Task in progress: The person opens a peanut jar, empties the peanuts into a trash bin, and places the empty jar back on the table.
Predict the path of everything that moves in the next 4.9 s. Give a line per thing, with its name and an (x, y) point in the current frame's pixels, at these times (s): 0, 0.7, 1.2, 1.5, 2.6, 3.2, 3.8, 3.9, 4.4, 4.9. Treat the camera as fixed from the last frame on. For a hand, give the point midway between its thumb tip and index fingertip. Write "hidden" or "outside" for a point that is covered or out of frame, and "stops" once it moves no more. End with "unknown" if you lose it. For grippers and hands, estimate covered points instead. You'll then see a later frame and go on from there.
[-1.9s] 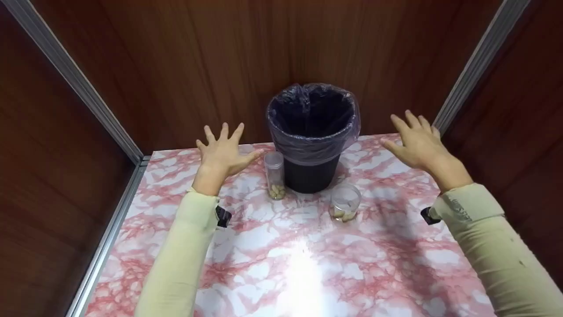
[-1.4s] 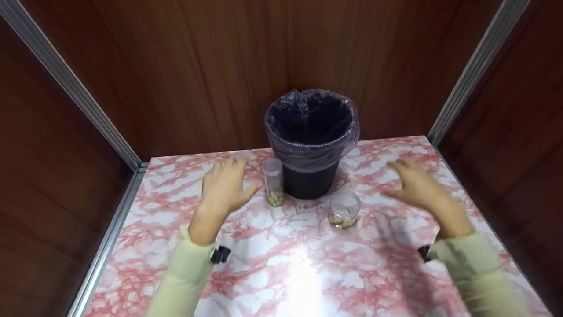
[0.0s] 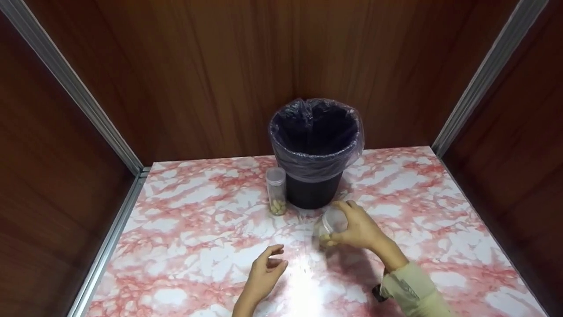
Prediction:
short wide clear jar: (330, 229) (310, 247) (312, 249) (313, 254) (315, 261) (318, 264) (306, 264) stops
wide clear jar lid: (335, 219) (327, 242) (330, 244) (329, 251) (331, 257) (348, 260) (415, 237) (423, 231) stops
bunch of peanuts: (326, 240) (303, 252) (306, 253) (306, 259) (309, 265) (309, 270) (298, 268) stops
left hand: (290, 250) (300, 239) (301, 241) (302, 246) (304, 251) (306, 254) (294, 254) stops
right hand: (335, 217) (327, 236) (330, 223) (330, 244) (333, 251) (356, 256) (414, 228) (421, 223) (420, 220) (376, 159)

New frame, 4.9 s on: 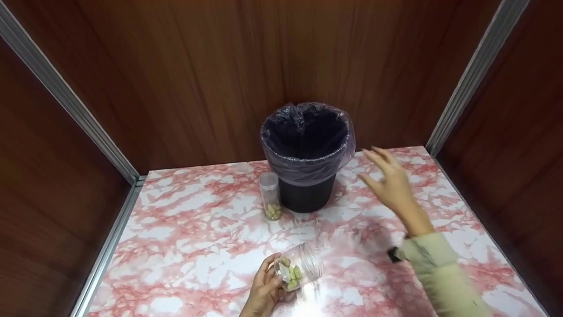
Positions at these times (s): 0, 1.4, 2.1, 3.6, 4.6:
short wide clear jar: (298, 268) (287, 138) (282, 130) (259, 123) (233, 185)
bunch of peanuts: (292, 274) (277, 153) (280, 140) hidden hidden
left hand: (287, 260) (273, 131) (276, 117) (260, 126) (238, 187)
right hand: (366, 161) (338, 150) (336, 151) (350, 151) (352, 215)

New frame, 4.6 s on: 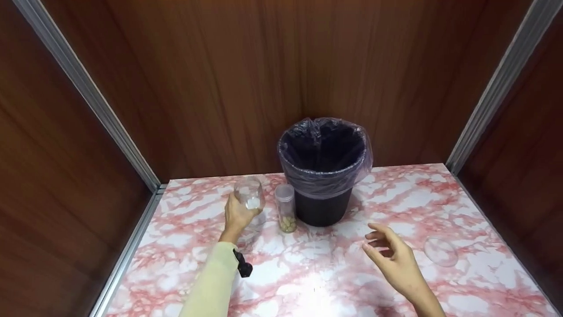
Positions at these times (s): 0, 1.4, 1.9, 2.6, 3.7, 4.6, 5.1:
short wide clear jar: (250, 195) (256, 216) stops
tall narrow clear jar: (286, 210) (286, 210) (285, 213) (288, 221) (330, 234) stops
small clear jar lid: (284, 191) (284, 191) (280, 189) (285, 198) (364, 232) (359, 227) (361, 228)
bunch of peanuts: (288, 225) (288, 225) (287, 225) (288, 235) (300, 237) stops
left hand: (254, 198) (255, 229) (270, 231) (274, 224) (303, 223) stops
right hand: (369, 230) (301, 219) (281, 197) (289, 209) (363, 230) (354, 225) (361, 217)

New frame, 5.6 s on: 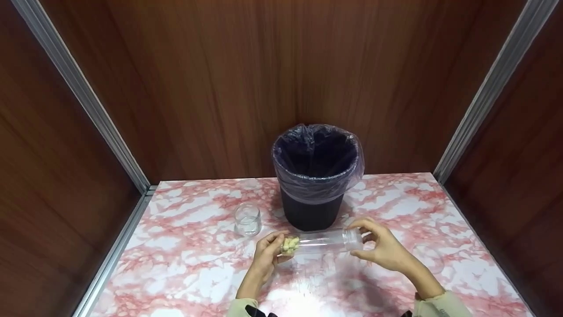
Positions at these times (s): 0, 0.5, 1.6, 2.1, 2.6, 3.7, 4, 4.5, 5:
tall narrow clear jar: (320, 242) (313, 244) (318, 252) (313, 255) (297, 216) (283, 157) (283, 157) (288, 148) (287, 153)
small clear jar lid: (356, 239) (391, 236) (394, 212) hidden hidden hidden hidden hidden hidden
bunch of peanuts: (289, 246) (286, 249) (292, 259) (287, 263) (266, 229) (294, 161) (306, 163) (307, 153) hidden
left hand: (291, 230) (288, 236) (294, 247) (288, 250) (264, 219) (261, 143) (262, 142) (265, 135) (274, 139)
right hand: (355, 237) (392, 228) (392, 204) (352, 170) stops

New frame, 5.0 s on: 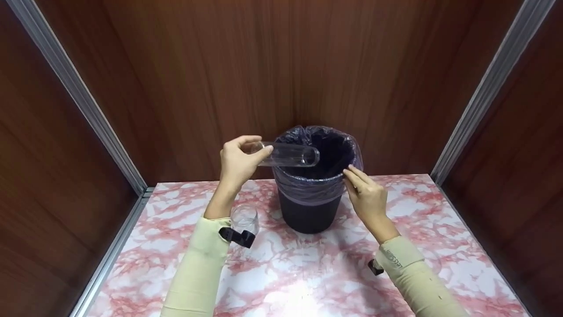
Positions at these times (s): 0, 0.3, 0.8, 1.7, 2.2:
tall narrow clear jar: (284, 155) (280, 144) (257, 157) (268, 204) (274, 222)
left hand: (271, 141) (255, 142) (266, 178) (278, 218) (280, 230)

